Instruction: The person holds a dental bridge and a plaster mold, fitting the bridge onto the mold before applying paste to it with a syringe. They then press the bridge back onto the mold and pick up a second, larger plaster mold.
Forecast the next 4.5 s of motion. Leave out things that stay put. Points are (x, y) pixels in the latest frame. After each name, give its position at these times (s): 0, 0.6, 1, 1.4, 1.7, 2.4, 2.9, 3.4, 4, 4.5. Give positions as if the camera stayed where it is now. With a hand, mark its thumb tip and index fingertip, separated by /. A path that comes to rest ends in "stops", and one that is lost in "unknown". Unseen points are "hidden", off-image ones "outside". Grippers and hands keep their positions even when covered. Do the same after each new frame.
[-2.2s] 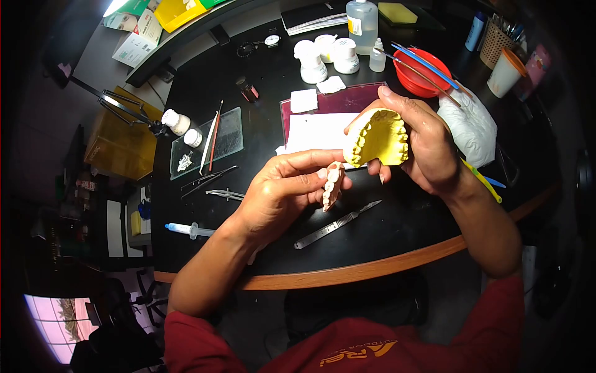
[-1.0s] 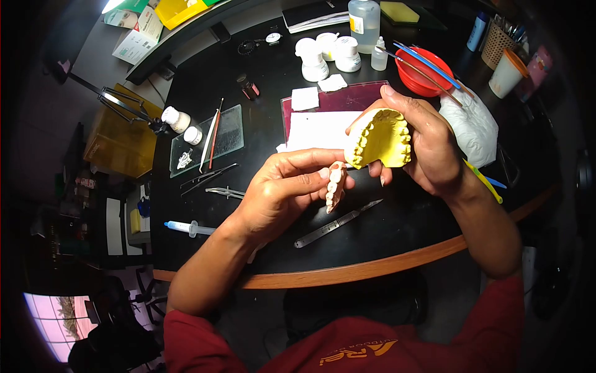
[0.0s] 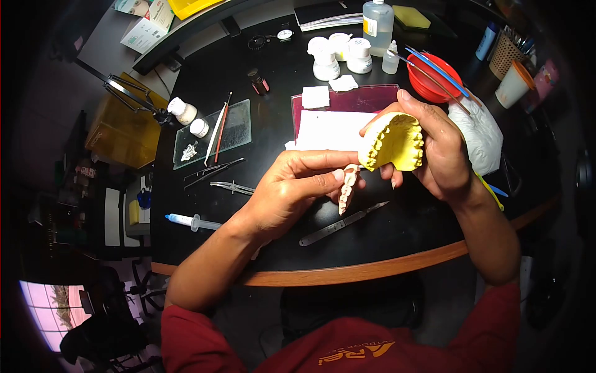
small pink plaster mold with dental bridge: (348, 188) (348, 190) (348, 189) (347, 190) (347, 188) (349, 189) (351, 191) (352, 191) (341, 185) (328, 184)
left hand: (342, 176)/(361, 158) (340, 177)/(360, 158) (340, 176)/(361, 158) (339, 176)/(361, 158) (339, 175)/(360, 157) (341, 175)/(360, 160) (343, 178)/(359, 164) (344, 181)/(359, 166) (332, 172)/(356, 158) (326, 171)/(357, 161)

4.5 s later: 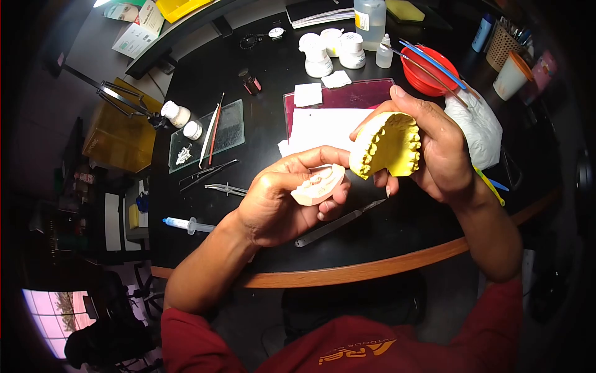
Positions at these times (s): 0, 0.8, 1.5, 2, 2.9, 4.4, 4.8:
small pink plaster mold with dental bridge: (319, 185) (329, 184) (337, 192) stops
left hand: (316, 171)/(350, 159) (325, 171)/(351, 160) (332, 172)/(353, 167) (333, 174)/(354, 168) (332, 175)/(351, 169) (333, 174)/(357, 170) (334, 175)/(358, 171)

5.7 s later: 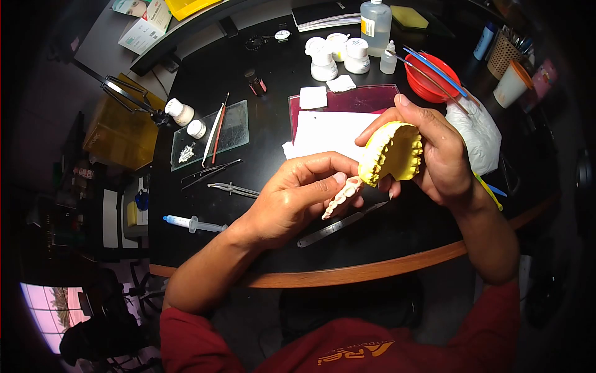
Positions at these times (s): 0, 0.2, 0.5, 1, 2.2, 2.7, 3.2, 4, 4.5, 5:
large yellow dental plaster mold: (391, 153) (391, 152) (391, 152) (391, 152) (390, 153) (391, 151) (389, 105) outside outside outside
small pink plaster mold with dental bridge: (342, 197) (343, 197) (345, 199) (347, 199) (343, 199) (345, 198) (338, 174) (345, 174) (346, 173) (343, 169)
left hand: (341, 180)/(363, 178) (341, 180)/(363, 178) (343, 178)/(363, 176) (345, 178)/(366, 176) (345, 180)/(361, 185) (346, 179)/(363, 185) (339, 164)/(361, 159) (333, 161)/(360, 157) (334, 160)/(360, 158) (329, 156)/(353, 151)
right hand: (407, 92)/(365, 140) (408, 93)/(365, 139) (407, 92)/(363, 140) (407, 92)/(364, 140) (407, 93)/(363, 139) (409, 91)/(363, 136) (412, 84)/(375, 84) outside outside outside

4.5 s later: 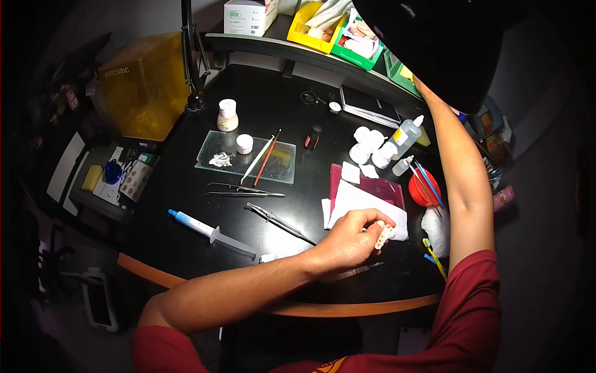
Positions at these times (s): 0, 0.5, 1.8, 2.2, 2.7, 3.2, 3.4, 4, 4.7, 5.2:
small pink plaster mold with dental bridge: (385, 235) (383, 232) (390, 224) (390, 223) (390, 225) (389, 225) (389, 226) (391, 224) (391, 226) (385, 230)
left hand: (383, 225)/(394, 228) (381, 221)/(390, 223) (382, 226)/(383, 218) (379, 228)/(380, 220) (380, 230)/(383, 222) (382, 232)/(383, 209) (382, 232)/(383, 209) (381, 230)/(384, 199) (381, 228)/(376, 207) (379, 227)/(375, 221)
right hand: (419, 56)/(421, 52) (427, 68)/(430, 61) (396, 229)/(385, 223) (397, 228)/(385, 223) (394, 230)/(384, 223) (390, 233)/(386, 219) (392, 232)/(387, 219) (393, 234)/(397, 215) (392, 238)/(398, 222) (388, 239)/(395, 229)

